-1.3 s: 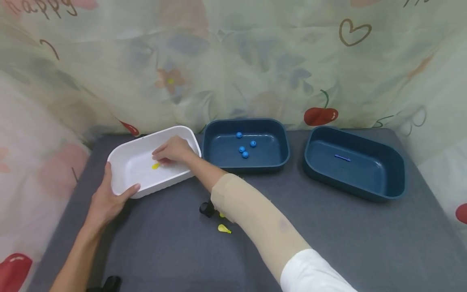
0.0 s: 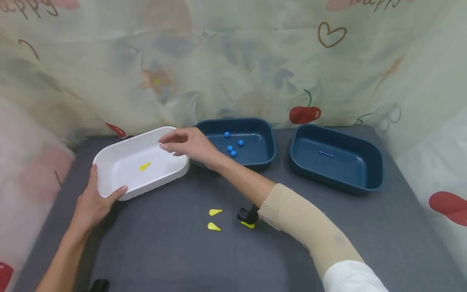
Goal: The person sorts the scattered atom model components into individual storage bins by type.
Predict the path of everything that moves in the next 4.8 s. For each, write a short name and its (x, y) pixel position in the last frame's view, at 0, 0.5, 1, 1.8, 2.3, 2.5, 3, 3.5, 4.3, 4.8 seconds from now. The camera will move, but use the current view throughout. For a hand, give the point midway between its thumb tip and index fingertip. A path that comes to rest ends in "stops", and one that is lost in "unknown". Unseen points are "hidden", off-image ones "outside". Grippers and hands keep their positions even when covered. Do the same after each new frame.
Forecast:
yellow teardrop-shaped model piece: (249, 225) (249, 225) (249, 225) (249, 225) (249, 225) (248, 223) (248, 225) (246, 226) (238, 220) (217, 214)
right hand: (164, 144) (187, 159) (214, 176) (239, 201) (247, 213) (248, 218) (246, 223) (245, 224) (237, 219) (217, 214)

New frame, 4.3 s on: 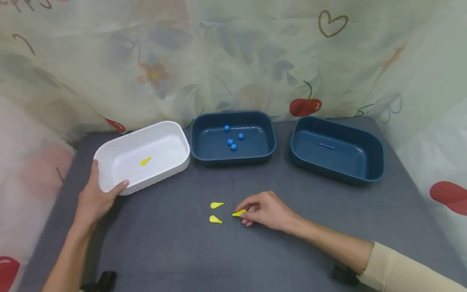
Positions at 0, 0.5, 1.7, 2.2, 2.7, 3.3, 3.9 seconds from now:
yellow teardrop-shaped model piece: (239, 213) (218, 208) (177, 180) (168, 155) (159, 142) (147, 140) (146, 140)
right hand: (238, 212) (218, 208) (180, 178) (171, 156) (163, 144) (152, 140) (152, 140)

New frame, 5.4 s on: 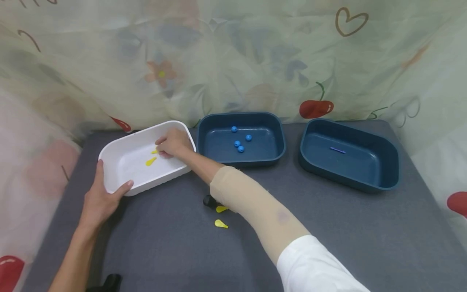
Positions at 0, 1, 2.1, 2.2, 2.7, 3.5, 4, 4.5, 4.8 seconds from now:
right hand: (160, 146) (164, 136) (192, 163) (195, 166) (210, 182) (225, 201) (225, 206) stops

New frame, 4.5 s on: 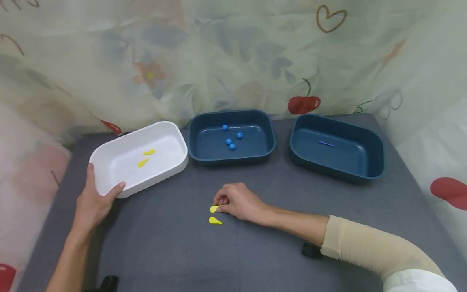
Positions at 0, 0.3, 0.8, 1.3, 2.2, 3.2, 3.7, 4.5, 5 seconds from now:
yellow teardrop-shaped model piece: (215, 208) (214, 209) (214, 209) (212, 209) (194, 186) (169, 150) (153, 150) (137, 164) (135, 170)
right hand: (216, 206) (217, 207) (217, 207) (216, 205) (196, 183) (174, 150) (160, 150) (144, 160) (143, 165)

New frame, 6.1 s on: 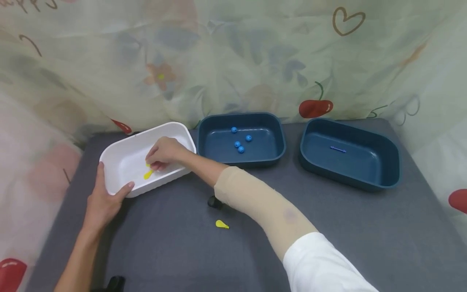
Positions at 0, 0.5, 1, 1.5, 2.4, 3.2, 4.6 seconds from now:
right hand: (151, 162) (150, 161) (162, 177) (185, 190) (218, 203) (226, 226) (226, 221)

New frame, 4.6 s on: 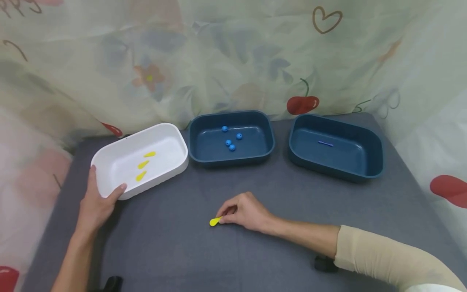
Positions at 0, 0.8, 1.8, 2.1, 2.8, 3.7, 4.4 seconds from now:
yellow teardrop-shaped model piece: (215, 221) (200, 206) (176, 172) (168, 164) (156, 148) (149, 150) (150, 156)
right hand: (219, 218) (205, 203) (181, 169) (174, 160) (163, 146) (154, 148) (157, 152)

